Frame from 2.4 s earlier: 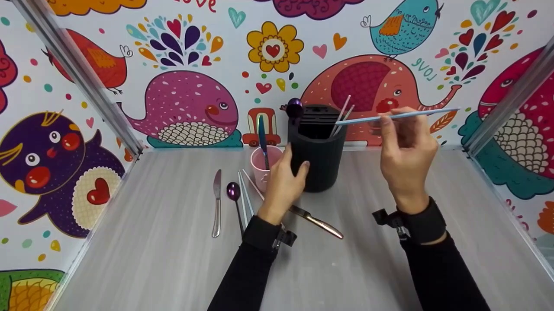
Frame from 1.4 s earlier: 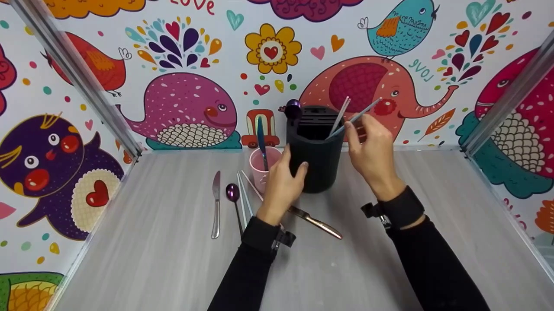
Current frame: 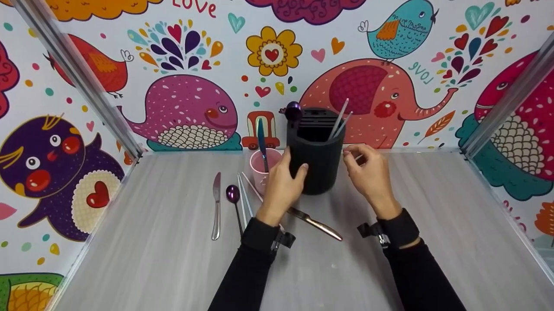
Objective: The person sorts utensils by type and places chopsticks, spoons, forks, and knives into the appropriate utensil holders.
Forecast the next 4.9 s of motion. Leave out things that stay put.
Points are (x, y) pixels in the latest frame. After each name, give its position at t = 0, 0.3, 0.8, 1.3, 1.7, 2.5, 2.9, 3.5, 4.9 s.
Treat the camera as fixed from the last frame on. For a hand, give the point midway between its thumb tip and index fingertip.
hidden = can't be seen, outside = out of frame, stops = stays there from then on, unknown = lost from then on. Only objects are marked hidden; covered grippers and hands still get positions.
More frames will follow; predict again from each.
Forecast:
gold table knife: (311, 220) (311, 220) (311, 220) (310, 221) (312, 219) (300, 214) (295, 196) (301, 182) (269, 153)
left hand: (297, 158) (297, 158) (296, 157) (297, 157) (296, 157) (250, 160) (249, 170) (261, 174) (260, 173)
right hand: (346, 156) (341, 166) (325, 199) (318, 231) (321, 231) (315, 225) (301, 216) (298, 199) (267, 167)

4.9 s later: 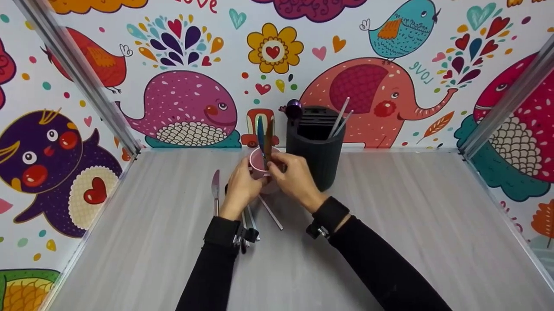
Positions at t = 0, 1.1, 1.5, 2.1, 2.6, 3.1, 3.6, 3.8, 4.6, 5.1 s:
gold table knife: (268, 150) (255, 161) stops
pink chopstick: (266, 205) (266, 205) (266, 205) (266, 205) (266, 205) (268, 206) (264, 200) (264, 197) (254, 192) (227, 155)
left hand: (259, 171) (261, 171) (262, 173) (259, 183) (257, 196) (256, 199) (253, 199) (254, 199) (238, 191) (215, 165)
right hand: (267, 165) (274, 174) (304, 174) (339, 161) (347, 160) (348, 156) (345, 158) (345, 159) (339, 158) (338, 158)

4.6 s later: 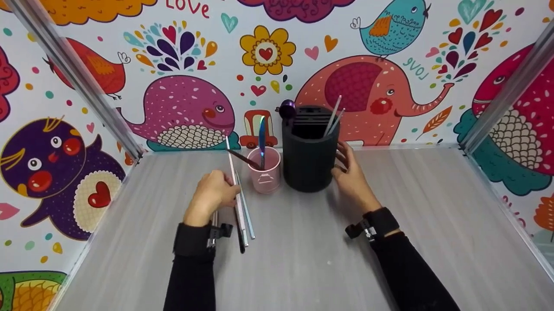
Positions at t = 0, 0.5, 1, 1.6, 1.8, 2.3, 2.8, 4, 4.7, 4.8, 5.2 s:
pink chopstick: (235, 190) (207, 155) (256, 139) (299, 82) (317, 89) (326, 103) (331, 107) (334, 115) stops
left hand: (235, 191) (211, 167) (258, 142) (308, 102) (321, 104) (328, 116) (329, 125) (328, 131) (291, 178) (284, 183) (253, 199)

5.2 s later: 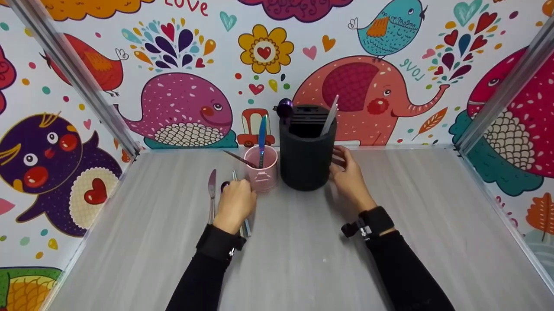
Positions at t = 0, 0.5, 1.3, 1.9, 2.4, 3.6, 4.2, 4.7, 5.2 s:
light blue chopstick: (248, 225) (246, 203) (244, 193) (216, 160) (230, 136) (321, 95) (331, 104) (331, 116) (330, 116)
left hand: (250, 197) (243, 201) (246, 198) (220, 168) (236, 150) (323, 107) (327, 120) (325, 130) (322, 128)

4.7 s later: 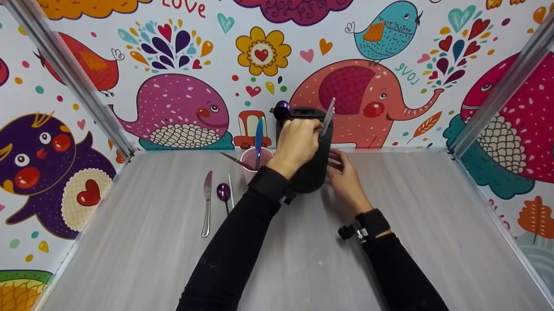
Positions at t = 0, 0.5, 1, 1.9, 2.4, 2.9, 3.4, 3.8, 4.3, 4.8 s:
pale green chopstick: (231, 194) (231, 194) (231, 194) (235, 211) (240, 205) (226, 171) (206, 148) (257, 111) (303, 99) (325, 120)
left hand: (322, 132) (319, 131) (287, 179) (235, 205) (239, 204) (226, 178) (212, 159) (262, 126) (306, 109) (318, 123)

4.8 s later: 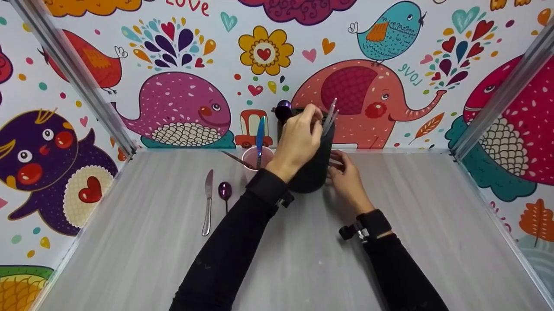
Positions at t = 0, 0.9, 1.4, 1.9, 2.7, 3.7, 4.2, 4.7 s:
purple long-handled spoon: (226, 206) (226, 206) (226, 206) (229, 212) (231, 206) (207, 151) (269, 116) (284, 105)
left hand: (320, 122) (298, 137) (236, 178) (224, 216) (229, 214) (211, 158) (271, 120) (285, 114)

